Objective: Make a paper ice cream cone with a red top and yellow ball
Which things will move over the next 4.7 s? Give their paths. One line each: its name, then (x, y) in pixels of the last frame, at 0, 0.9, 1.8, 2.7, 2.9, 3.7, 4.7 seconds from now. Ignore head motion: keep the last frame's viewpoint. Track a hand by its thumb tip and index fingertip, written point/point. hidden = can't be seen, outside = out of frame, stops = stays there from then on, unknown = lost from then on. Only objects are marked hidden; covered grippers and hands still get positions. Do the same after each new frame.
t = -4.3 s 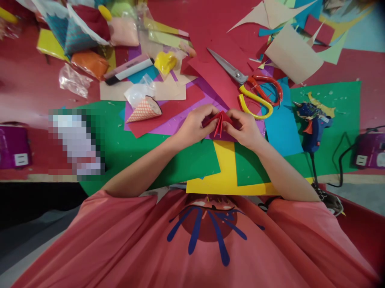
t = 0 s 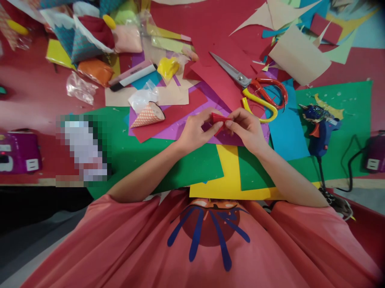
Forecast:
left hand: (225, 123)/(223, 121) (229, 121)/(217, 124) (222, 117)/(215, 124) (225, 123)/(222, 122) (223, 123)/(227, 120) (218, 124)/(227, 123) (225, 121)/(221, 122)

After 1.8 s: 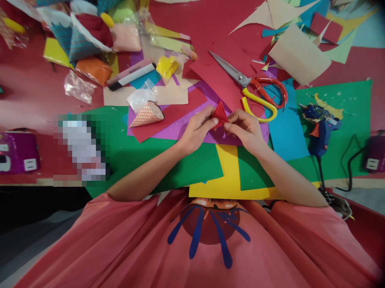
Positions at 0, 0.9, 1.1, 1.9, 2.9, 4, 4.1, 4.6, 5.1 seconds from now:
small folded red paper: (220, 114) (221, 119) (221, 123) (220, 126) (224, 120) (216, 121) (216, 120) (222, 117) (222, 118)
left hand: (222, 117)/(215, 124) (225, 123)/(222, 121) (223, 123)/(226, 120) (218, 124)/(227, 123) (225, 121)/(221, 122) (224, 125)/(224, 115) (224, 125)/(223, 113) (226, 121)/(218, 117) (226, 121)/(221, 115)
right hand: (221, 124)/(230, 128) (223, 120)/(231, 126) (222, 121)/(229, 125) (228, 119)/(227, 125) (226, 121)/(226, 127) (225, 123)/(220, 121) (225, 123)/(221, 122) (229, 118)/(226, 117) (224, 120)/(225, 122)

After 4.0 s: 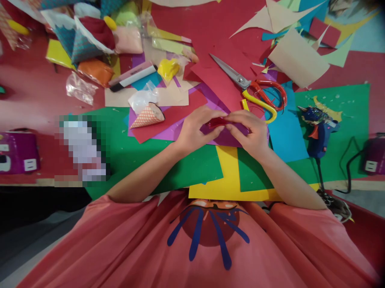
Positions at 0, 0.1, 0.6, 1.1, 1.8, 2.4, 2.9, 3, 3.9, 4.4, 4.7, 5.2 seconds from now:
small folded red paper: (217, 122) (216, 122) (222, 119) (222, 120) (223, 121) (223, 116) (226, 119) (227, 121) (228, 123) (226, 121) (227, 121) (229, 125)
left hand: (224, 126)/(224, 116) (224, 127)/(223, 115) (226, 123)/(218, 118) (226, 122)/(221, 117) (228, 122)/(213, 121) (223, 116)/(210, 116) (225, 119)/(214, 120) (227, 120)/(216, 122) (228, 122)/(215, 124) (225, 118)/(212, 121) (226, 120)/(215, 122) (229, 131)/(226, 123)
right hand: (225, 125)/(220, 123) (225, 125)/(221, 124) (229, 120)/(226, 119) (224, 122)/(225, 124) (226, 121)/(228, 125) (223, 123)/(230, 130) (227, 122)/(232, 132) (229, 121)/(230, 129) (225, 131)/(234, 140) (226, 132)/(234, 143) (228, 131)/(229, 137) (229, 120)/(232, 127)

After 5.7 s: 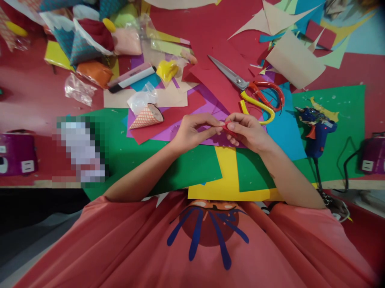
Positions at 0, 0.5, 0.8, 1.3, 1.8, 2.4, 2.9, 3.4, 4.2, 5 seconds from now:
small folded red paper: (227, 129) (226, 125) (226, 124) (225, 125) (223, 122) (230, 115) (236, 113) (232, 113) (229, 117) (224, 124)
orange pen: (186, 57) (186, 57) (186, 57) (186, 57) (190, 59) (199, 96) (226, 113) (219, 108) (221, 112) (229, 116)
left hand: (222, 130)/(222, 128) (226, 132)/(220, 126) (228, 128)/(219, 124) (225, 124)/(221, 124) (200, 90)/(209, 82) (193, 96)/(190, 101) (228, 105)/(224, 105) (219, 106)/(219, 103) (224, 109)/(219, 109) (221, 123)/(228, 110)
right hand: (225, 125)/(227, 127) (223, 131)/(233, 137) (219, 128)/(235, 137) (221, 126)/(227, 132) (222, 120)/(223, 127) (230, 114)/(232, 122) (233, 110)/(237, 120) (233, 112)/(235, 120) (227, 117)/(232, 126) (224, 119)/(222, 128)

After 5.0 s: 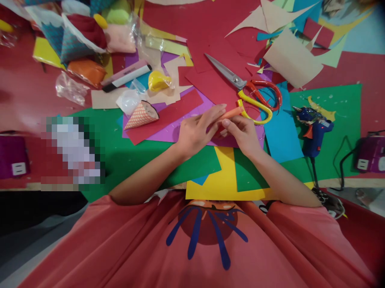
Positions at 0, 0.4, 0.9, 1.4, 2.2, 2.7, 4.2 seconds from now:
small folded red paper: (221, 125) (223, 128) (223, 128) (213, 122) (214, 127) (216, 126) (219, 122)
orange pen: (226, 116) (229, 119) (230, 118) (221, 110) (221, 117) (219, 121) (216, 122)
left hand: (219, 123)/(225, 109) (226, 127)/(226, 105) (226, 125)/(228, 117) (221, 111)/(217, 112) (225, 120)/(224, 117) (223, 121)/(223, 121) (221, 127)/(222, 123)
right hand: (221, 119)/(220, 128) (225, 118)/(221, 128) (225, 117)/(218, 127) (231, 121)/(220, 119) (220, 129)/(216, 127) (219, 129)/(217, 127) (222, 123)/(223, 117)

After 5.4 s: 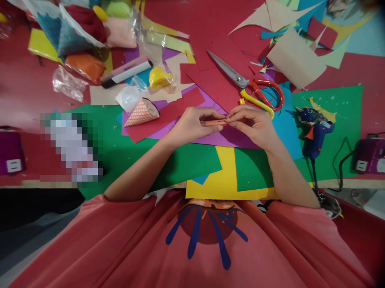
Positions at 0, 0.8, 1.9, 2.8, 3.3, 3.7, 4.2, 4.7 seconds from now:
orange pen: (220, 122) (225, 121) (227, 125) (228, 123) stops
left hand: (224, 128)/(224, 122) (227, 125)/(225, 122) (230, 130)/(226, 125) (227, 128)/(230, 126) (230, 127)/(225, 120) (226, 127)/(224, 122) (224, 129)/(226, 124) (225, 127)/(222, 129)
right hand: (227, 123)/(224, 124) (224, 125)/(226, 120) (224, 130)/(230, 128) (221, 131)/(226, 123) (220, 127)/(231, 126) stops

